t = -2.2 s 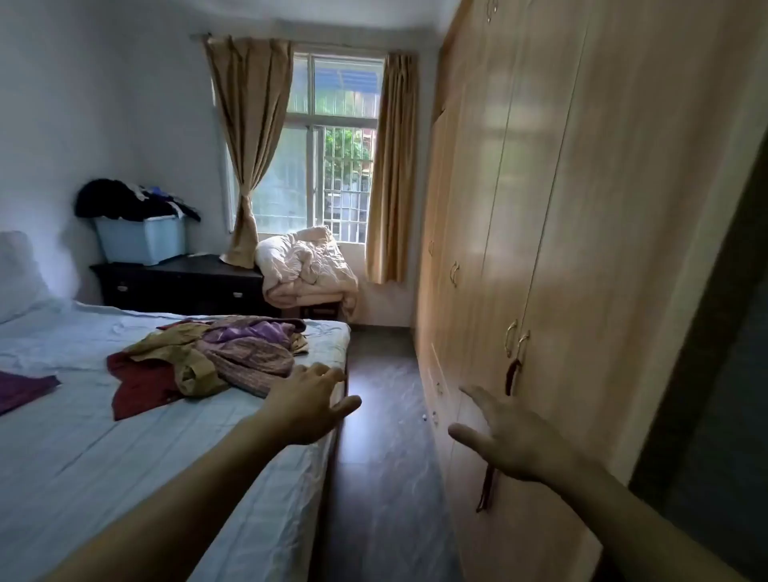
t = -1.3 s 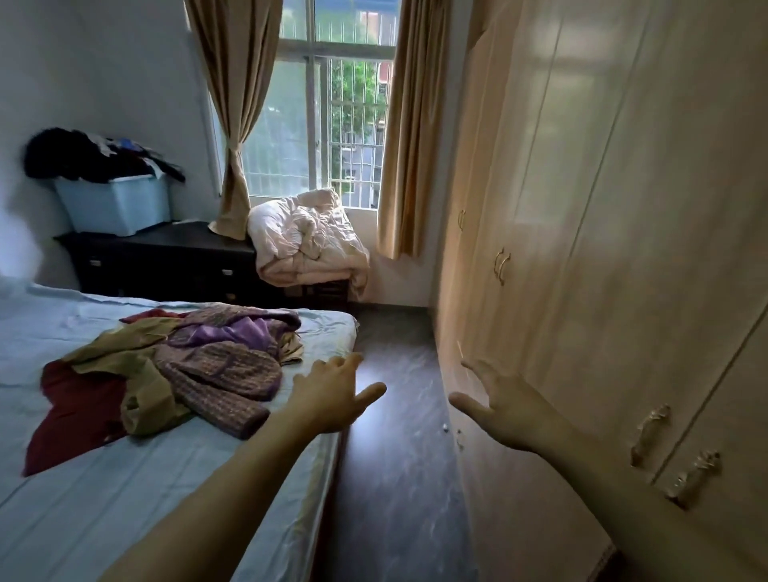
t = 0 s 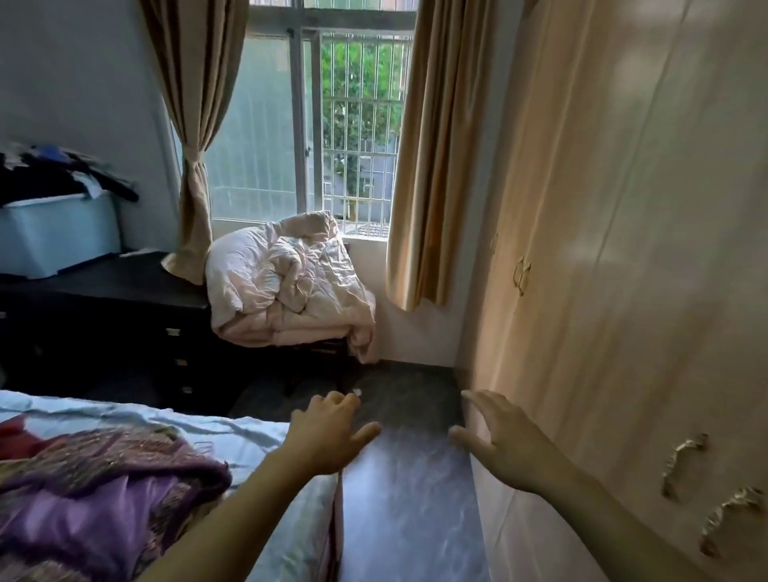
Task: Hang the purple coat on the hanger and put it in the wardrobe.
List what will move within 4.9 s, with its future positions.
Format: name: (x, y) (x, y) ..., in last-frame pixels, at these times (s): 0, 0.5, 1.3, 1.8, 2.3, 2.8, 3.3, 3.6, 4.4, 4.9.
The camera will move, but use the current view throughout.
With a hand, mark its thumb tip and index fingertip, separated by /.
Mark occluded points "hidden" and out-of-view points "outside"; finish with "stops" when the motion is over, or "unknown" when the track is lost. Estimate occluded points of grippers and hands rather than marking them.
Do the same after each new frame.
left hand: (379, 425)/(359, 401) (373, 326)/(358, 317) (348, 272)/(335, 273) (304, 262)/(291, 266) (261, 268)/(246, 273) (219, 283)/(202, 293) (161, 305)/(146, 323) (129, 320)/(119, 337) (25, 349)/(10, 367) outside
right hand: (451, 424)/(463, 385) (416, 320)/(424, 305) (377, 262)/(376, 253) (325, 251)/(322, 245) (279, 251)/(267, 252) (230, 269)/(212, 268) (166, 285)/(142, 288) (131, 298)/(105, 304) (29, 326)/outside outside

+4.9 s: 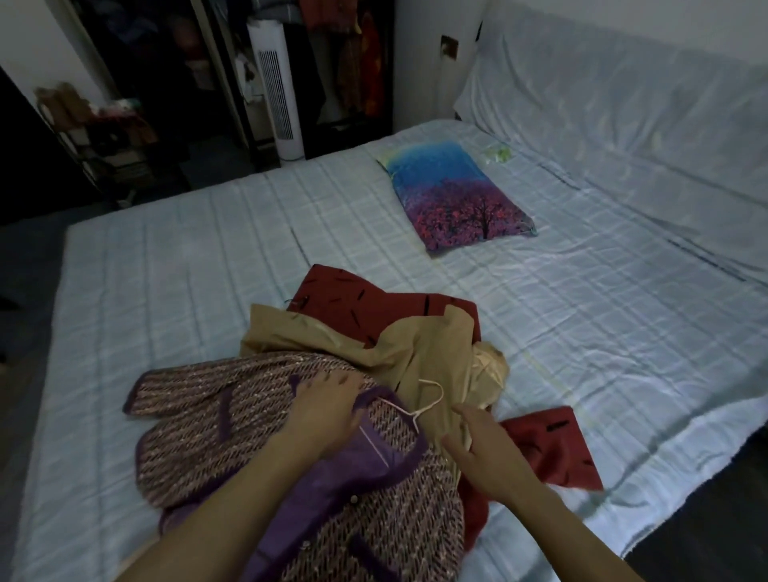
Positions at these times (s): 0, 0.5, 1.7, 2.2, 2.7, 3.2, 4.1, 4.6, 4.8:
purple tweed coat on a pink hanger: (318, 480) (322, 465) (322, 468) (324, 418) (319, 410) (358, 433) outside hidden hidden
left hand: (363, 407)/(358, 382) (361, 377)/(366, 366) (351, 374)/(356, 366) (301, 322)/(298, 314) (214, 276)/(211, 253) (194, 283)/(212, 253) unknown
right hand: (444, 434)/(448, 406) (418, 415)/(418, 403) (421, 417)/(419, 403) (400, 356)/(400, 350) (408, 291)/(398, 278) (449, 249)/(440, 232) (280, 487)/(231, 502) unknown

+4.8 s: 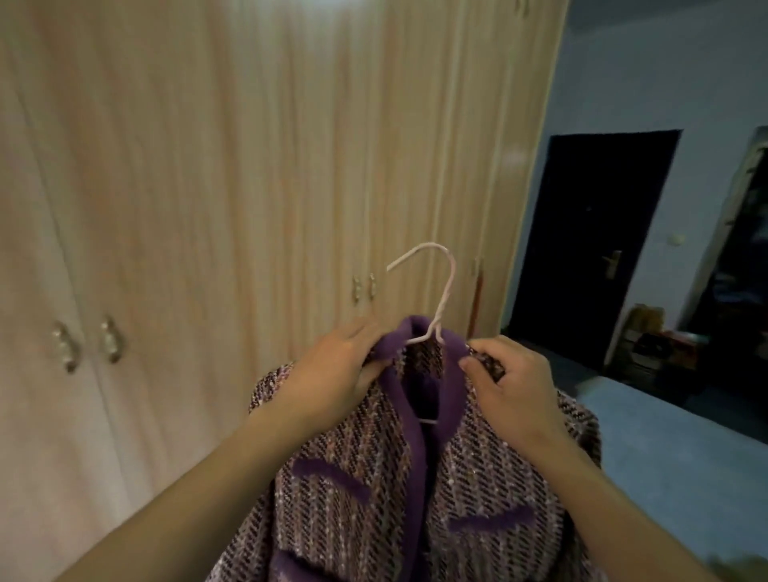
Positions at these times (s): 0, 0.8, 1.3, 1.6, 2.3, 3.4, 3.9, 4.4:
purple tweed coat on a pink hanger: (418, 468) (147, 415) (133, 380) (106, 379) (4, 433) (2, 424) outside (98, 471)
right wooden wardrobe door: (162, 240) (162, 240) (162, 240) (162, 240) (162, 240) (97, 213) (132, 238) (220, 229)
left hand: (386, 358)/(391, 339) (99, 338)/(87, 313) (85, 317)/(74, 300) (34, 323)/(34, 314) outside outside outside (79, 417)/(84, 404)
right hand: (464, 359)/(461, 352) (191, 315)/(190, 317) (169, 307)/(167, 304) (138, 308)/(135, 302) (76, 332)/(75, 325) (83, 349)/(71, 320) (122, 383)/(135, 368) (224, 388)/(221, 359)

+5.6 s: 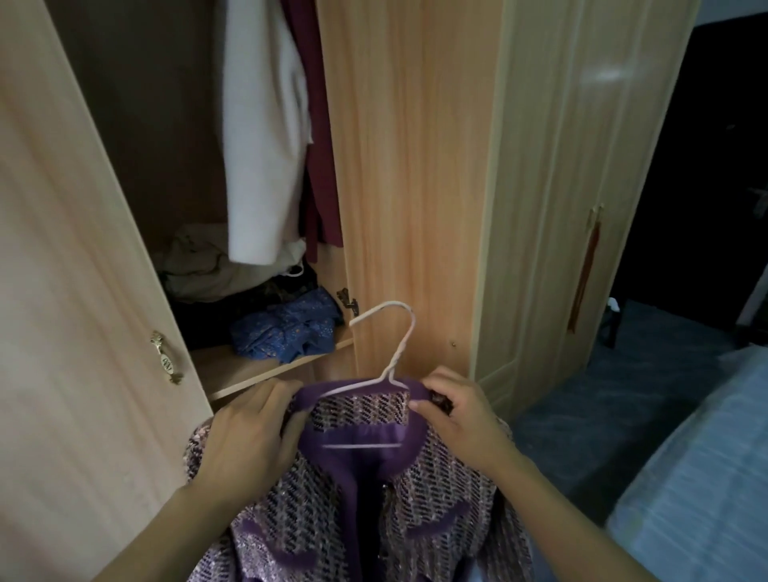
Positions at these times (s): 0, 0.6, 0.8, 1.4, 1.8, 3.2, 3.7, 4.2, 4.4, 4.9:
purple tweed coat on a pink hanger: (360, 498) (256, 461) (242, 441) (262, 425) (273, 439) (203, 577) outside outside outside (94, 562)
left wooden wardrobe door: (72, 312) (72, 312) (72, 312) (4, 223) outside outside outside outside outside hidden
left hand: (305, 411)/(301, 392) (202, 359)/(206, 335) (180, 322)/(180, 304) (162, 313)/(163, 291) (167, 328)/(163, 311) outside outside outside outside (122, 428)/(131, 450)
right hand: (409, 399)/(410, 400) (312, 371)/(317, 369) (302, 361)/(305, 356) (311, 341)/(313, 335) (319, 350)/(323, 344) (205, 423)/(215, 413) (123, 447)/(133, 432) (1, 486)/(13, 468) (11, 475)/(21, 462) (139, 417)/(137, 415)

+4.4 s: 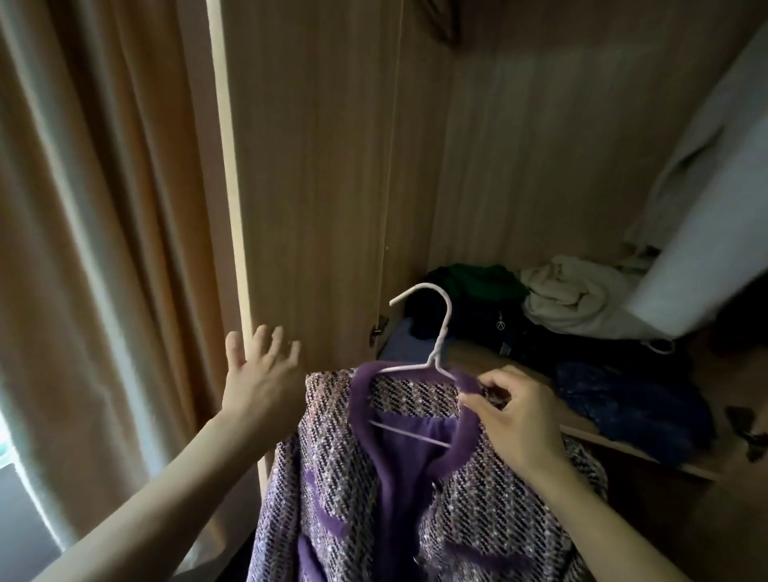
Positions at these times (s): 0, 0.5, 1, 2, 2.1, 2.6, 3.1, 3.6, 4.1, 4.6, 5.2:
purple tweed coat on a pink hanger: (410, 486) (480, 499) (518, 502) (514, 525) (513, 524) (498, 512) (511, 505) (487, 411) (448, 338) (510, 256) (531, 148)
left wooden wardrobe door: (310, 204) (326, 223) stops
left hand: (296, 379)/(297, 343) (547, 423)/(541, 443) (551, 429)/(555, 411) (459, 432)/(506, 433) (445, 427)/(490, 427) (452, 393)/(444, 378) (479, 389)/(476, 384) (434, 323)/(436, 318) (410, 269)/(409, 265) (466, 193)/(459, 190) (488, 81)/(479, 76)
right hand: (459, 397)/(469, 394) (534, 415)/(538, 413) (541, 434)/(536, 406) (567, 418)/(572, 396) (570, 419)/(576, 407) (589, 416)/(599, 405) (588, 410)/(584, 392) (581, 345)/(586, 334) (549, 289)/(547, 274) (577, 213)/(579, 197) (569, 105)/(574, 92)

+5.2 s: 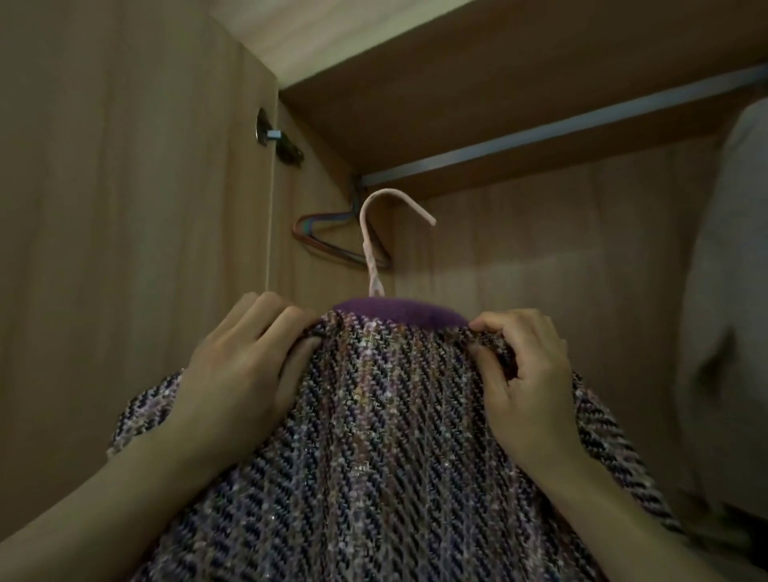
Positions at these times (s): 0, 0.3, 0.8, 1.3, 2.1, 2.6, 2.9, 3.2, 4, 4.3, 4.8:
purple tweed coat on a pink hanger: (384, 456) (354, 356) (380, 309) (396, 251) (386, 284) (374, 323) (372, 363) stops
left hand: (311, 334)/(305, 326) (317, 283)/(316, 272) (343, 249)/(341, 238) (353, 200)/(355, 192) (366, 238)/(359, 224) (351, 303)/(350, 266) (352, 319)/(355, 279) (348, 343)/(354, 296) (392, 371)/(373, 326) (317, 402)/(287, 358) (51, 510)/(10, 431)
right hand: (474, 346)/(470, 330) (437, 291)/(433, 281) (422, 258)/(419, 251) (408, 210)/(408, 205) (387, 244)/(396, 232) (376, 297)/(394, 277) (383, 327)/(398, 300) (393, 363)/(404, 327) (414, 337)/(420, 308) (370, 351)/(379, 308) (209, 418)/(229, 346)

